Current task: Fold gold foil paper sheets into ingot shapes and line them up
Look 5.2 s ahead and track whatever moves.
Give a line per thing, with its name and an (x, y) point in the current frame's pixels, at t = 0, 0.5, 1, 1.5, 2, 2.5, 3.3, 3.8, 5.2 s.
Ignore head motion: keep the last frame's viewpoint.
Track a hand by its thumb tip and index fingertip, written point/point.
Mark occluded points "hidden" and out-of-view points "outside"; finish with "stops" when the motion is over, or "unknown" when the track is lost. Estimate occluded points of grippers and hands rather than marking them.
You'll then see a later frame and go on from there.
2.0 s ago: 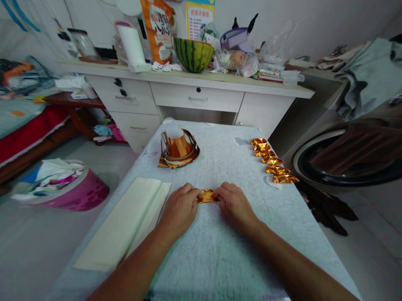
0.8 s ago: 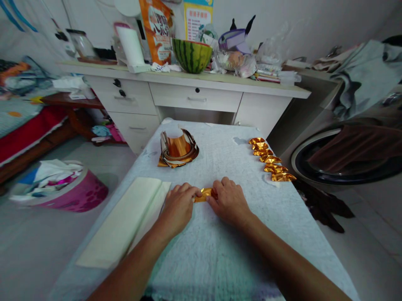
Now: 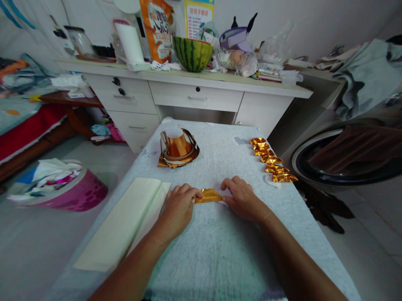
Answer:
left hand: (191, 201)/(202, 198) (192, 202)/(204, 199) (200, 202)/(203, 199) (200, 197)/(203, 196) (200, 194)/(202, 192) (201, 198)/(203, 197) (201, 197)/(203, 188) (202, 197)/(203, 188) (198, 195)/(195, 196)
right hand: (225, 197)/(222, 190) (227, 197)/(222, 191) (220, 198)/(216, 193) (219, 196)/(215, 194) (218, 194)/(215, 193) (219, 191)/(221, 194) (222, 193)/(220, 188) (223, 192)/(219, 185) (226, 197)/(222, 196)

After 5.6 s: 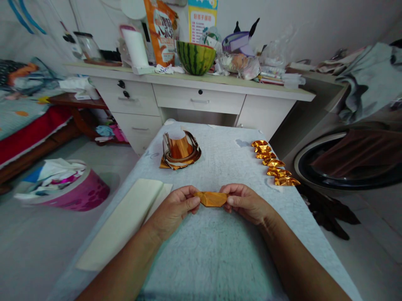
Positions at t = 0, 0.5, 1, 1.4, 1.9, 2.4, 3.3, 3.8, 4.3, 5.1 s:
left hand: (201, 199)/(199, 199) (202, 200)/(199, 198) (204, 201)/(199, 199) (203, 201)/(201, 198) (201, 201)/(204, 198) (198, 204)/(208, 203) (201, 194)/(201, 197) (201, 193)/(203, 196) (199, 193)/(201, 197) (198, 192)/(201, 193)
right hand: (228, 201)/(223, 200) (226, 200)/(223, 199) (224, 202)/(225, 200) (223, 202)/(226, 199) (223, 197)/(222, 191) (222, 189)/(223, 188) (219, 191)/(220, 194) (221, 193)/(219, 192) stops

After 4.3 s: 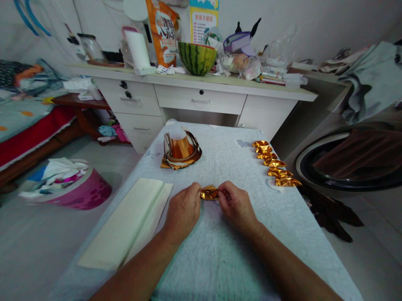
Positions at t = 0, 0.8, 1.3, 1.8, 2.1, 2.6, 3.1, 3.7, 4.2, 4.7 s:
gold foil ingot: (209, 193) (209, 192) (209, 192) (209, 187) (213, 186) (250, 176) (294, 194) stops
left hand: (199, 193)/(201, 197) (199, 192)/(202, 193) (198, 192)/(201, 192) (196, 192)/(199, 187) (204, 198)/(202, 184) (201, 201)/(204, 187) (200, 201)/(205, 189) (200, 201)/(205, 190) (200, 201)/(204, 190) (202, 202)/(206, 202)
right hand: (221, 194)/(218, 195) (222, 193)/(217, 192) (221, 193)/(216, 192) (221, 197)/(221, 190) (229, 188)/(228, 188) (268, 179)/(265, 176) (311, 198)/(308, 195) (310, 199)/(305, 193) (313, 198)/(309, 190) (225, 196)/(221, 193)

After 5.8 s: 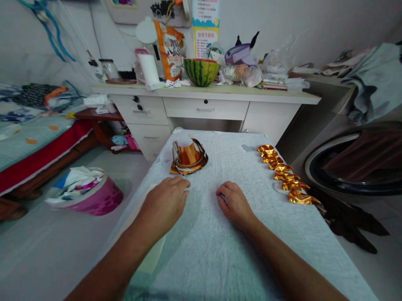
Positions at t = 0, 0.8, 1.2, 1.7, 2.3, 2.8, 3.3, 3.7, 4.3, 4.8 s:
gold foil sheet with pale backing: (188, 155) (188, 152) (189, 153) (189, 156) (211, 189) (219, 191) (222, 188) (219, 194) (221, 197) (221, 200)
left hand: (185, 192)/(190, 191) (194, 164)/(197, 168) (193, 165)/(195, 171) (198, 174)/(200, 175) (217, 210)/(219, 211) (206, 196)/(208, 195) (205, 183)/(202, 172) (207, 187)/(203, 176) (209, 194)/(206, 174) (209, 199)/(219, 198)
right hand: (221, 198)/(216, 197) (221, 198)/(216, 197) (221, 198)/(216, 197) (221, 196)/(218, 192) (226, 193)/(225, 189) (236, 182)/(238, 184) (241, 189)/(241, 185) (239, 184)/(239, 186) (233, 192)/(233, 185) (235, 196)/(235, 192)

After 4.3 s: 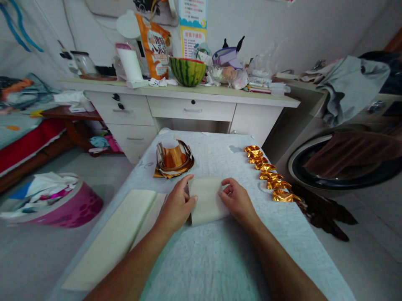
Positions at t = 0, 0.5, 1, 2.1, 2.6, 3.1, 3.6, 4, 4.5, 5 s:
left hand: (195, 197)/(193, 177) (195, 203)/(206, 200) (202, 207)/(206, 202) (188, 229)/(209, 210) (195, 205)/(194, 189) (195, 209)/(198, 206) (193, 207)/(197, 204) (197, 208)/(199, 201) (197, 208)/(198, 198) (196, 208)/(198, 196)
right hand: (220, 193)/(220, 187) (223, 197)/(222, 194) (231, 209)/(217, 206) (223, 206)/(220, 216) (221, 197)/(220, 199) (220, 198)/(221, 200) (220, 204)/(217, 200) (221, 202)/(217, 199) stops

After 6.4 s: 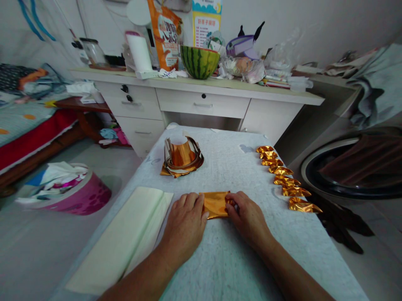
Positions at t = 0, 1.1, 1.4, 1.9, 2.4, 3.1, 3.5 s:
left hand: (205, 212)/(205, 196) (197, 213)/(204, 196) (195, 215)/(203, 197) (197, 213)/(203, 196) (197, 215)/(202, 196) (196, 214)/(202, 197) (197, 216)/(208, 212)
right hand: (230, 205)/(225, 199) (223, 208)/(221, 210) (208, 214)/(219, 207) (207, 214)/(219, 206) (214, 215)/(223, 206) (243, 212)/(240, 198) (232, 220)/(225, 217)

